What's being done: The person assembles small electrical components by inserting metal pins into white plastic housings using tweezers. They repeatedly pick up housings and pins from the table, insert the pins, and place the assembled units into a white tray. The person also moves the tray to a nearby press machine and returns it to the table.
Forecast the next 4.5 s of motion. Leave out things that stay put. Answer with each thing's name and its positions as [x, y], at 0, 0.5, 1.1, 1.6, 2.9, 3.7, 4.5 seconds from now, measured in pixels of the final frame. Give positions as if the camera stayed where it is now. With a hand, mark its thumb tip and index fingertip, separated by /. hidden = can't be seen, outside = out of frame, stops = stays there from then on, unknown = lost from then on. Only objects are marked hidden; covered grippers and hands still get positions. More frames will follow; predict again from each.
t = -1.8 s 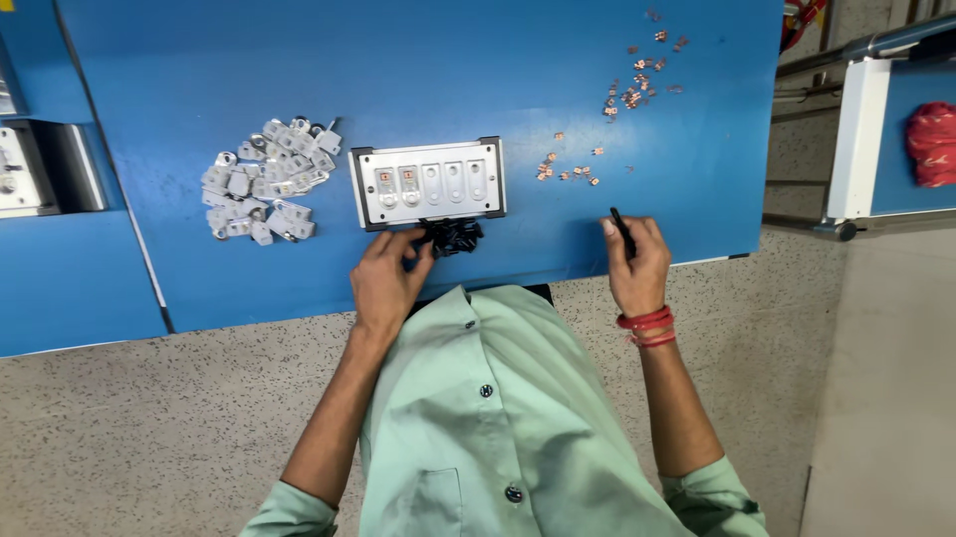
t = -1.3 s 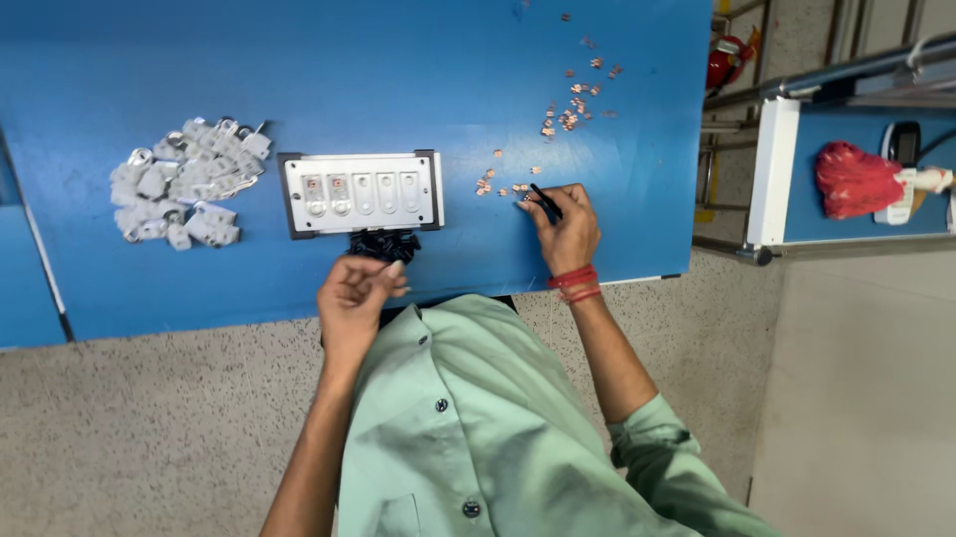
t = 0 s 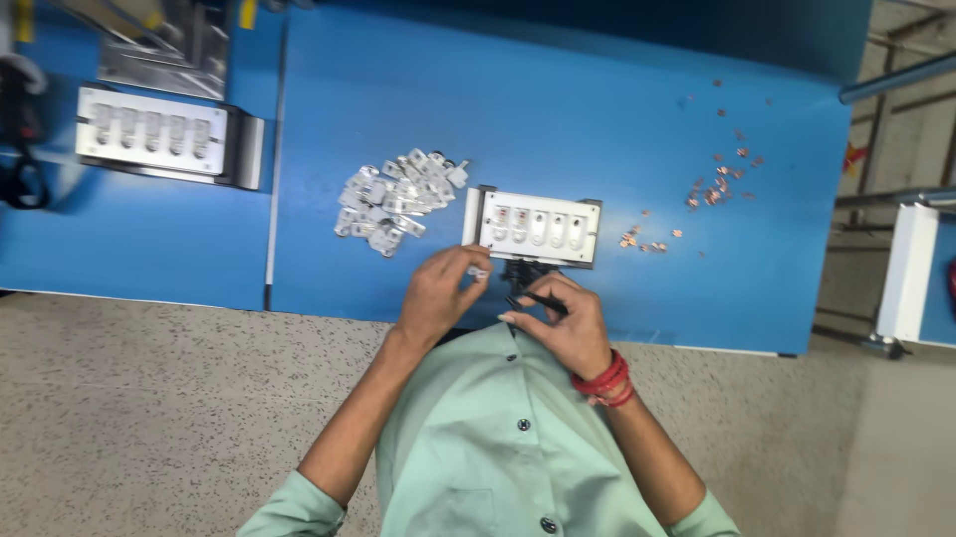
black tweezers: [544, 300] [612, 308] [626, 324] [647, 350] [593, 324] [547, 326] [613, 301]
white plastic housing: [476, 272] [558, 297] [534, 247] [534, 232] stops
left hand: [485, 278]/[483, 262] [574, 304]/[573, 282] [554, 268]/[544, 240] [500, 287]/[499, 277] [543, 328]/[550, 311] [513, 303]/[522, 309] [494, 245]/[495, 226]
right hand: [508, 319]/[530, 308] [599, 314]/[601, 302] [614, 334]/[626, 325] [643, 339]/[635, 326] [569, 328]/[565, 311] [535, 320]/[546, 309] [583, 305]/[590, 294]

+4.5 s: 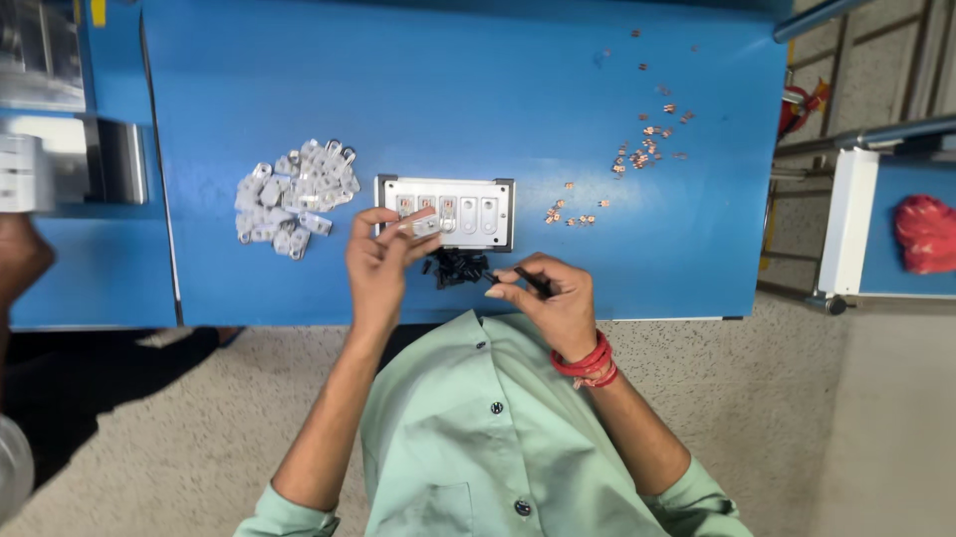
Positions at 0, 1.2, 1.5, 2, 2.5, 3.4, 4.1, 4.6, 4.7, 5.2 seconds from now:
black tweezers: [530, 280] [481, 317] [535, 298] [587, 209] [564, 232] [459, 282] [476, 276] [491, 291] [488, 294] [484, 286]
white plastic housing: hidden [449, 265] [451, 215] [465, 217] stops
white plastic housing: hidden hidden hidden hidden hidden hidden hidden [271, 214] [310, 222] [439, 282]
left hand: [403, 233]/[399, 212] [457, 280]/[458, 250] [471, 225]/[461, 185] [472, 214]/[457, 202] [419, 283]/[408, 269] [428, 287]/[437, 272] [457, 281]/[453, 252] [289, 191]/[262, 185] [332, 210]/[311, 206] [444, 288]/[454, 264]
right hand: [499, 287]/[506, 276] [480, 322]/[488, 317] [528, 300]/[538, 292] [567, 206]/[580, 196] [534, 232]/[543, 220] [440, 289]/[438, 270] [465, 291]/[459, 270] [468, 307]/[469, 287] [466, 310]/[468, 289] [462, 288]/[469, 280]

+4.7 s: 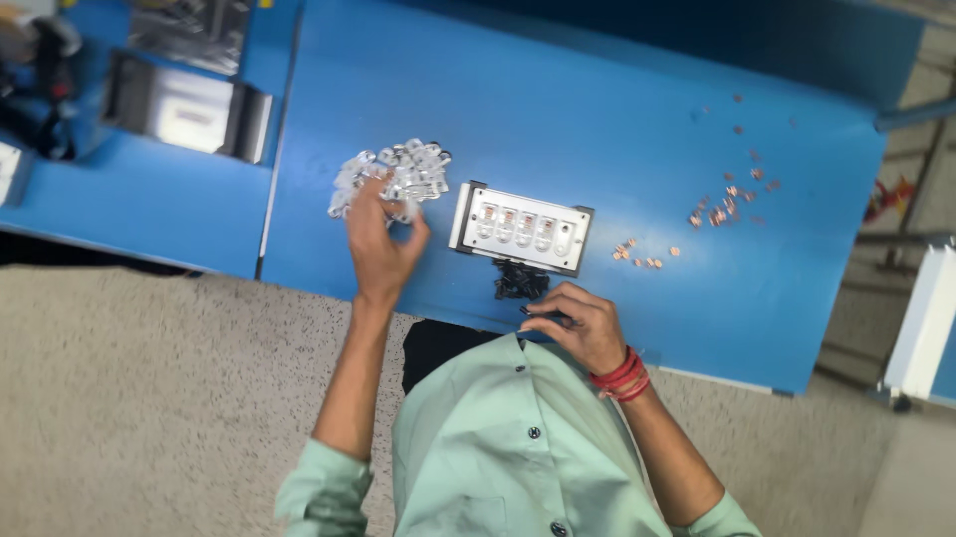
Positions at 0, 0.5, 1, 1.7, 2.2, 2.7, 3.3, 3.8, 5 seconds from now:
black tweezers: [550, 316] [546, 308] [555, 320] [566, 321] [592, 304] [613, 261] [673, 301] [673, 268] [524, 321]
white plastic housing: [400, 213] [506, 294] [519, 289] [527, 301] [568, 293] [564, 241] stops
left hand: [422, 207]/[405, 199] [509, 301]/[524, 280] [522, 303]/[537, 280] [536, 314]/[550, 291] [527, 347]/[516, 279] [485, 324]/[484, 298] [515, 290]/[512, 275] [512, 295]/[509, 288] [413, 232]/[410, 217]
right hand: [525, 327]/[531, 307] [524, 305]/[532, 298] [544, 337]/[557, 327] [565, 337]/[569, 328] [550, 304]/[570, 277] [576, 258]/[602, 232] [650, 286]/[659, 278] [644, 255]/[655, 250] [498, 328]/[502, 309]

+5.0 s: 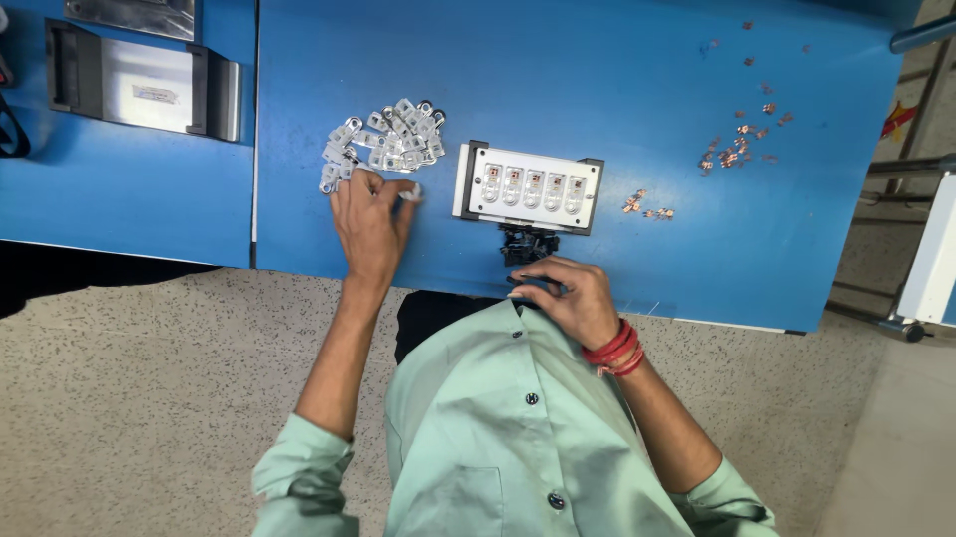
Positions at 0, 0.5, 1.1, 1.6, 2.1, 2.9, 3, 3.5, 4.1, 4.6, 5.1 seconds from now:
black tweezers: [541, 283] [584, 284] [553, 304] [658, 277] [693, 235] [653, 262] [641, 259] [642, 258] [624, 227] [589, 291] [540, 291]
white plastic housing: [409, 192] [536, 279] [513, 287] [401, 194] stops
left hand: [413, 201]/[409, 185] [543, 287]/[549, 261] [517, 290]/[525, 264] [455, 232]/[445, 220] [513, 240]/[509, 230] [535, 280]/[531, 273] [533, 286]/[529, 279] [523, 286]/[520, 277] [538, 276]/[543, 264] [546, 275]/[555, 276] [504, 281]/[513, 279]
right hand: [514, 293]/[516, 273] [560, 288]/[561, 276] [553, 316]/[552, 304] [651, 269]/[644, 258] [662, 230]/[682, 210] [634, 252]/[639, 236] [625, 253]/[629, 242] [626, 244]/[631, 232] [608, 227]/[615, 213] [572, 282]/[573, 275] [527, 286]/[525, 273]

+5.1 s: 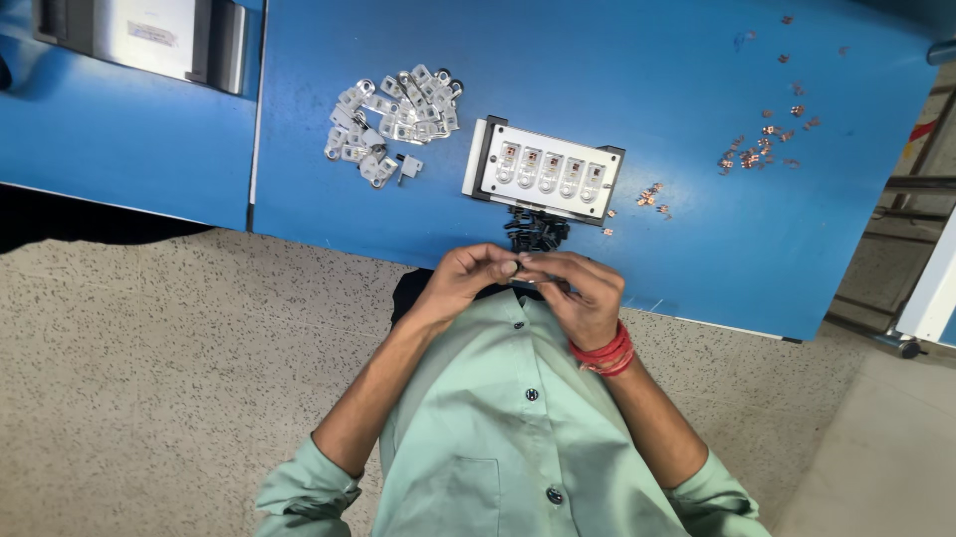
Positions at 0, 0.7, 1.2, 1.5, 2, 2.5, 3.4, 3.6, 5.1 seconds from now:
black tweezers: [547, 279] [601, 261] [648, 238] [619, 224] [566, 227] [552, 229] [602, 260] [670, 276] [603, 274]
white five-slot tray: [550, 173] [550, 173] [397, 108] [123, 39] [146, 20] stops
white five-slot tray: hidden hidden outside outside outside outside [485, 228] [543, 176] [550, 172]
white plastic housing: [529, 167] [529, 167] [275, 85] [87, 25] [107, 5] stops
white plastic housing: [550, 173] [550, 173] [302, 91] [118, 31] [136, 14] stops
white plastic housing: [571, 178] [571, 178] [326, 97] [145, 37] [159, 21] stops
white plastic housing: [592, 182] [592, 182] [351, 101] [175, 42] [174, 23] stops
white plastic housing: [409, 167] [409, 167] [409, 167] [409, 167] [409, 167] [409, 167] [409, 167] [409, 167] [507, 160]
left hand: [508, 266]/[517, 265] [547, 216]/[544, 192] [364, 140]/[390, 110] [89, 12]/[114, 6] outside/[5, 45] [36, 104]/[2, 100] [463, 265]/[514, 188] [531, 224]/[581, 149] [511, 180]/[514, 147]
right hand: [533, 273]/[533, 260] [577, 258]/[591, 243] [627, 232]/[639, 221] [595, 223]/[607, 211] [546, 221]/[559, 209] [530, 220]/[543, 214] [584, 243]/[591, 229] [654, 260]/[663, 249] [585, 260]/[592, 251]

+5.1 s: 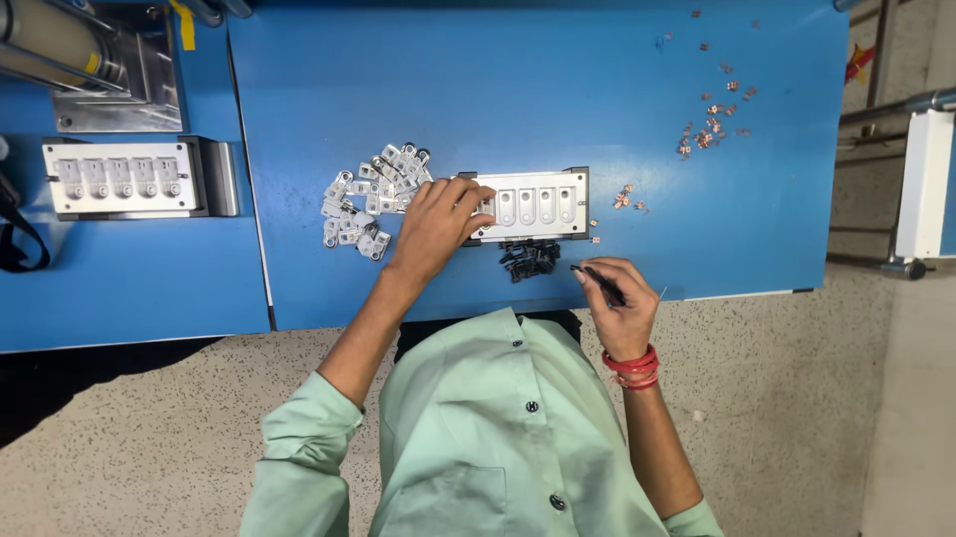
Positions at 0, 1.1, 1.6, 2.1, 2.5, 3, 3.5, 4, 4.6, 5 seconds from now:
black tweezers: [602, 283] [534, 267] [570, 298] [557, 297] [635, 281] [606, 246] [628, 277] [546, 288] [525, 280] [564, 282]
white plastic housing: hidden [481, 272] [508, 279] [506, 260] [508, 206] stops
white plastic housing: hidden [394, 249] [394, 249] [394, 249] [394, 249] [394, 249] [394, 249] [394, 249] [394, 249] [473, 274]
left hand: [493, 222]/[488, 192] [492, 275]/[478, 261] [519, 284]/[522, 262] [510, 266]/[517, 240] [514, 224]/[499, 189] [560, 260]/[548, 250] [560, 277]/[557, 268] [506, 285]/[502, 273] [417, 266]/[392, 238] [485, 278]/[470, 270]
right hand: [582, 274]/[586, 265] [513, 285]/[515, 267] [565, 309]/[564, 297] [554, 310]/[559, 300] [623, 281]/[626, 271] [586, 251]/[597, 234] [600, 272]/[606, 264] [531, 293]/[529, 267] [506, 293]/[502, 282] [536, 297]/[539, 284]

